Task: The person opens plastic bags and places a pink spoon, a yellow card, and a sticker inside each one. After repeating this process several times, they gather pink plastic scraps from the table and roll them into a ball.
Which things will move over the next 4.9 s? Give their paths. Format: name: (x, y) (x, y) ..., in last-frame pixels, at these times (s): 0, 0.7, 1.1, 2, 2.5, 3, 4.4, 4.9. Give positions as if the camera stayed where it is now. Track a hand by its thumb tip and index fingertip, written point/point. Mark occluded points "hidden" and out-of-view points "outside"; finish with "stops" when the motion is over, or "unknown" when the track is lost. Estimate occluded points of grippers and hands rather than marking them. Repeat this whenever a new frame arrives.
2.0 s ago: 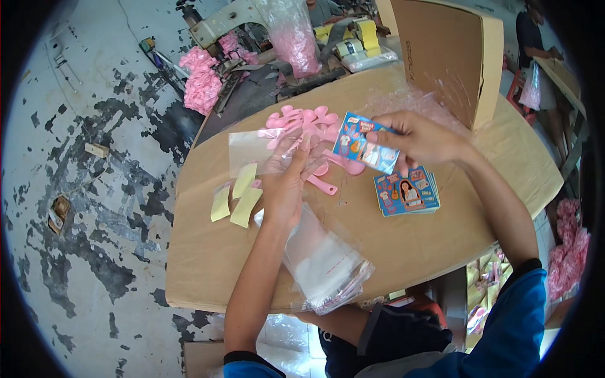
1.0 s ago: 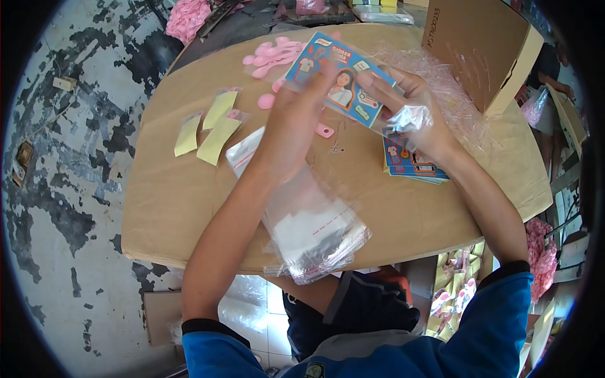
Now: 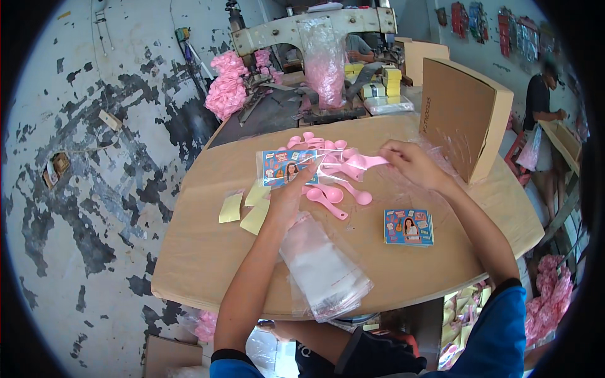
blue sticker card with yellow back: (289, 168) (338, 186) (371, 198) (379, 252) (380, 258) (365, 245) (361, 220) (360, 216)
clear plastic bag: (301, 168) (341, 180) (369, 188) (378, 239) (382, 245) (365, 231) (361, 213) (359, 209)
pink measuring spoon: (365, 162) (361, 177) (357, 190) (371, 220) (375, 225) (356, 214) (351, 192) (350, 183)
left hand: (313, 160)/(308, 143) (339, 175)/(331, 156) (372, 204)/(366, 181) (362, 194)/(367, 180) (372, 205)/(376, 185) (358, 190)/(361, 186) (351, 182)/(355, 171) (363, 205)/(363, 191)
right hand: (383, 157)/(381, 158) (409, 151)/(408, 149) (394, 160)/(385, 152) (383, 187)/(385, 177) (396, 184)/(401, 179) (432, 142)/(426, 133) (373, 187)/(366, 187) (374, 178)/(373, 188)

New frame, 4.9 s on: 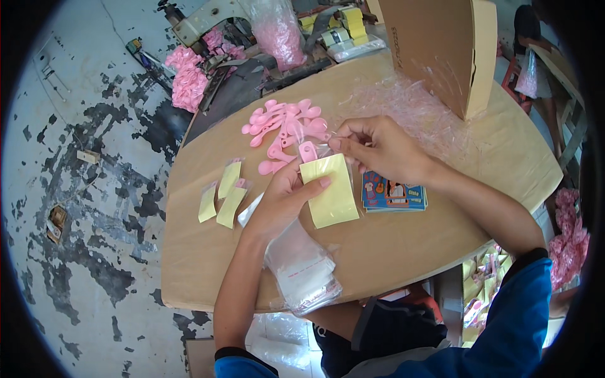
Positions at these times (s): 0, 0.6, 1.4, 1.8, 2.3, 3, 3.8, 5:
blue sticker card with yellow back: (329, 191) (335, 189) (319, 206) (327, 204) (324, 193) (188, 219) hidden hidden
clear plastic bag: (327, 182) (323, 185) (324, 194) (331, 192) (324, 180) (188, 214) hidden hidden
pink measuring spoon: (308, 153) (305, 156) (310, 165) (318, 163) (309, 157) hidden hidden hidden
left hand: (330, 177)/(330, 157) (288, 145)/(303, 134) (296, 167)/(305, 161) (299, 167)/(309, 166) (317, 177)/(302, 165) (183, 182)/(180, 176) (215, 182)/(208, 180) (224, 175)/(203, 171)
right hand: (334, 142)/(339, 152) (336, 146)/(326, 147) (353, 154)/(336, 159) (354, 150)/(342, 159) (368, 131)/(354, 137) (396, 71)/(406, 76) (385, 47)/(392, 39) (437, 91)/(433, 81)

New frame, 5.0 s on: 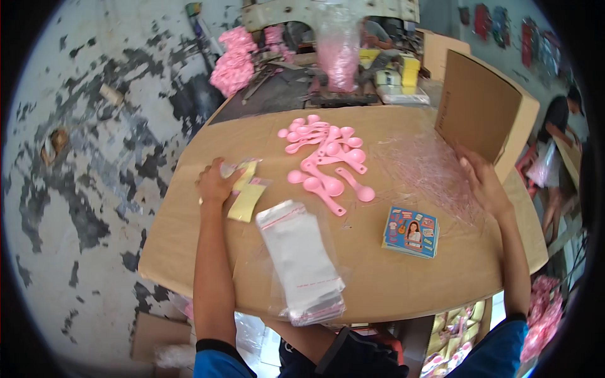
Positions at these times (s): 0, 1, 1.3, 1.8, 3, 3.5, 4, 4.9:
pile of pink plastic scraps: (425, 170) (425, 170) (425, 170) (425, 170) (425, 170) (425, 168) (415, 166) (415, 162)
left hand: (241, 169)/(220, 157) (248, 175)/(233, 158) (252, 175)/(235, 158) (252, 173)/(235, 156) (248, 172)/(233, 158) (251, 171)/(235, 158) stops
right hand: (464, 158)/(462, 148) (488, 147)/(476, 141) (514, 159)/(506, 173) (503, 179)/(495, 183) (472, 233)/(465, 187) (459, 224)/(456, 169) (432, 199)/(449, 153) (444, 182)/(440, 157)

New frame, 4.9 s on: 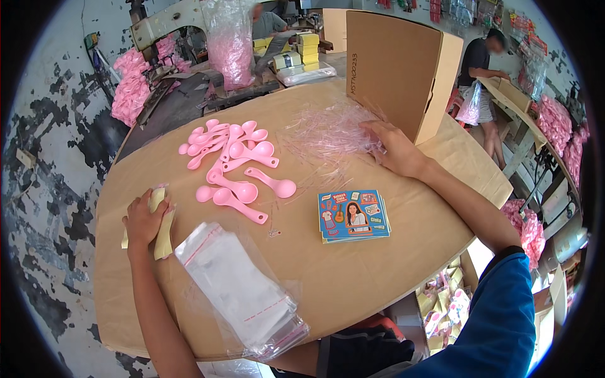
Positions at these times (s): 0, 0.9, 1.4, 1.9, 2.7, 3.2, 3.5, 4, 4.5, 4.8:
pile of pink plastic scraps: (336, 137) (324, 136) (313, 132) (313, 135) (313, 135) (312, 137) (308, 135) (309, 136) (311, 136) (315, 138)
right hand: (376, 149)/(364, 124) (347, 161)/(333, 116) (340, 126)/(336, 116) (348, 130)/(353, 128) (336, 131)/(329, 117) (342, 130)/(345, 128) (341, 125)/(337, 113) (340, 123)/(338, 116) (344, 125)/(349, 125) (340, 132)/(349, 128)

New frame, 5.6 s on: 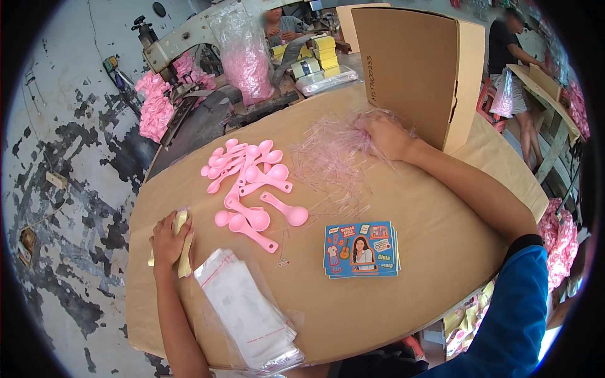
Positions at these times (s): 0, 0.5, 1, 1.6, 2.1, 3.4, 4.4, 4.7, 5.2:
right hand: (362, 142)/(355, 127) (367, 139)/(365, 132) (367, 124)/(348, 105) (362, 109)/(354, 96) (367, 100)/(358, 99) (330, 218)/(321, 213) (341, 164)/(330, 165) (337, 174)/(329, 177) (349, 191)/(340, 195)

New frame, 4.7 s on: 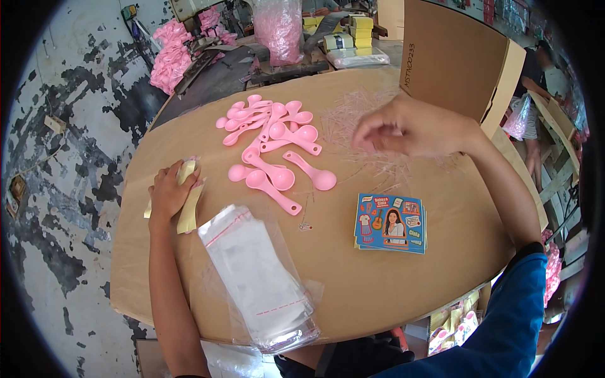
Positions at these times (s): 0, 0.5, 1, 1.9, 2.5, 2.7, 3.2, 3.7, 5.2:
right hand: (378, 144)/(367, 145) (384, 164)/(372, 167) (320, 192)/(293, 176) (336, 187)/(336, 185) (348, 129)/(337, 126) (352, 147)/(340, 141) (343, 184)/(337, 182) (361, 109)/(351, 102) (293, 215)/(286, 206)

